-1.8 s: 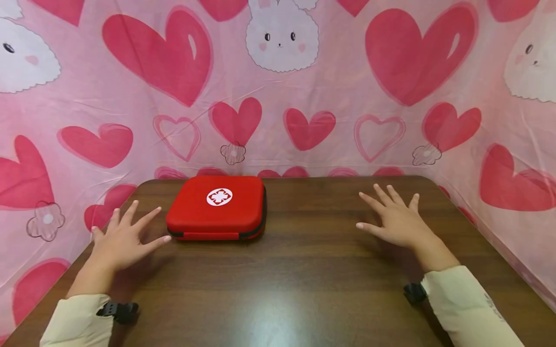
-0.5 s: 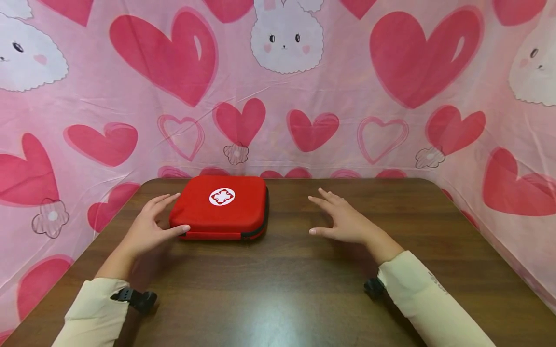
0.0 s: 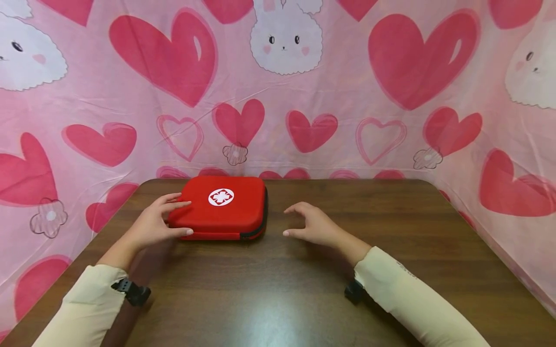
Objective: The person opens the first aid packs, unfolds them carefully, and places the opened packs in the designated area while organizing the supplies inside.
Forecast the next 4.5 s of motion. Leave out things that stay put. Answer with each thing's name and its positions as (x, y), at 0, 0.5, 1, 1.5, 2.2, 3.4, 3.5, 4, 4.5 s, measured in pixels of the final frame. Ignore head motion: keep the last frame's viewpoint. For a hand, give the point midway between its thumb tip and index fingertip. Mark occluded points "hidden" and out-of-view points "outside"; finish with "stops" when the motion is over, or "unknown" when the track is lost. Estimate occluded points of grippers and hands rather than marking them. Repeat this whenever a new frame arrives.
left hand: (188, 217) (189, 221) (192, 219) (192, 220) (193, 223) (191, 224) (191, 223) (187, 208) (193, 205)
right hand: (284, 225) (261, 241) (251, 242) (249, 241) (257, 236) (271, 203) (272, 204) (269, 226) (272, 228)

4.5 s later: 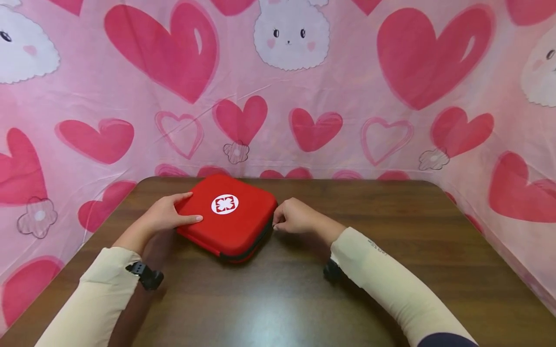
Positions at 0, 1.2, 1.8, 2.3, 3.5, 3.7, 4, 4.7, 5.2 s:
red first aid case: (225, 217) (229, 223) (222, 220) (223, 219) (232, 226) (229, 224) (230, 224) (235, 219) (236, 221)
left hand: (193, 206) (188, 203) (203, 213) (204, 217) (206, 219) (196, 212) stops
right hand: (275, 230) (281, 217) (270, 232) (271, 221) (291, 210) (290, 218) (289, 231) (286, 242) (296, 227)

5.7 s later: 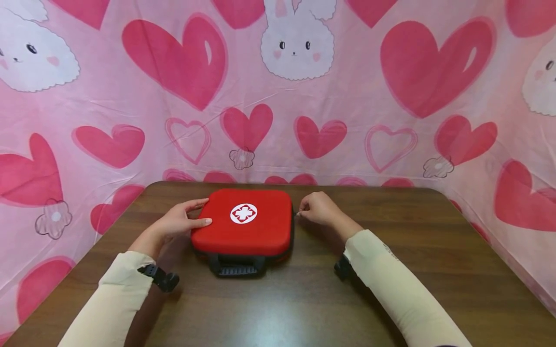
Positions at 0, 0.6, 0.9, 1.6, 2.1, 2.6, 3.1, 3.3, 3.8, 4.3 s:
left hand: (207, 210) (202, 212) (198, 219) (207, 207) (209, 205) (214, 202) (210, 204) (209, 211) (207, 221) (208, 213)
right hand: (300, 216) (299, 225) (297, 228) (293, 246) (304, 235) (297, 224) (293, 241) (289, 238) (271, 221) (275, 221)

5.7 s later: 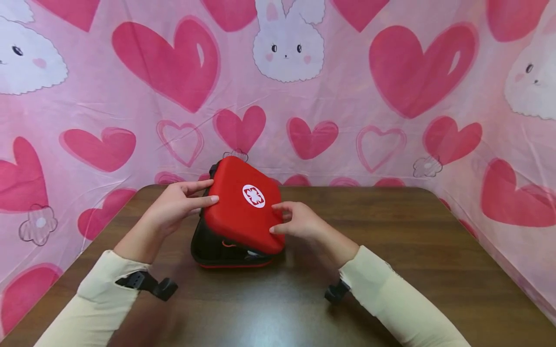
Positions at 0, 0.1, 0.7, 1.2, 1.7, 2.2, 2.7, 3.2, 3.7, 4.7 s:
red first aid case: (241, 217) (241, 216) (248, 213) (255, 215) (256, 216) (260, 216) (270, 218) (278, 222) (285, 229) (302, 238)
left hand: (213, 188) (218, 185) (239, 174) (262, 178) (266, 181) (241, 188) (218, 201) (200, 228) (202, 235) (218, 237)
right hand: (269, 219) (267, 213) (266, 188) (271, 191) (274, 197) (294, 197) (320, 200) (347, 213) (371, 229) (394, 247)

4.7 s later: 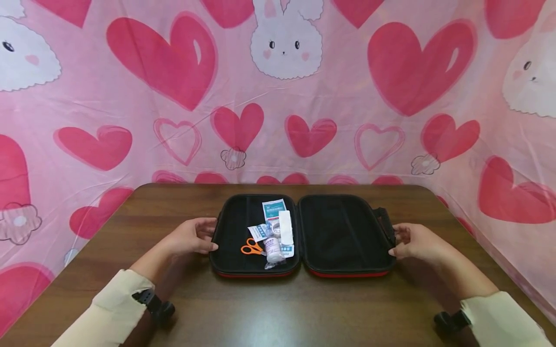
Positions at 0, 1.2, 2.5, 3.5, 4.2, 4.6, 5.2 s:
white wrapped adhesive bandage: (286, 227) (286, 227) (286, 227) (304, 206) (330, 195) (335, 195) (352, 194)
right hand: (392, 245) (325, 210) (282, 216) (312, 196) (340, 189) (347, 190) (366, 187)

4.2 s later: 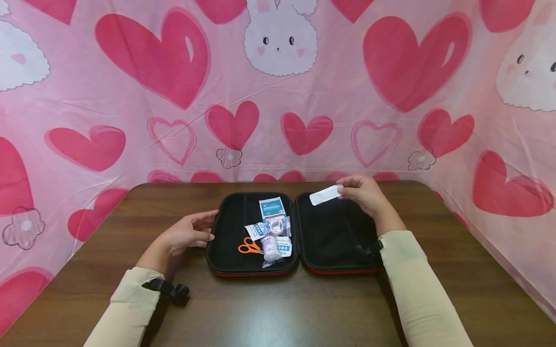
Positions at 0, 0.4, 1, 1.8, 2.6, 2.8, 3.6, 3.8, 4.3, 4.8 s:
white wrapped adhesive bandage: (326, 195) (331, 194) (348, 192) (349, 202) (341, 205) (338, 205) (334, 206) (333, 205) (327, 206) (324, 206)
right hand: (337, 187) (344, 187) (363, 184) (363, 195) (354, 200) (351, 201) (348, 202) (347, 202) (343, 204) (342, 204)

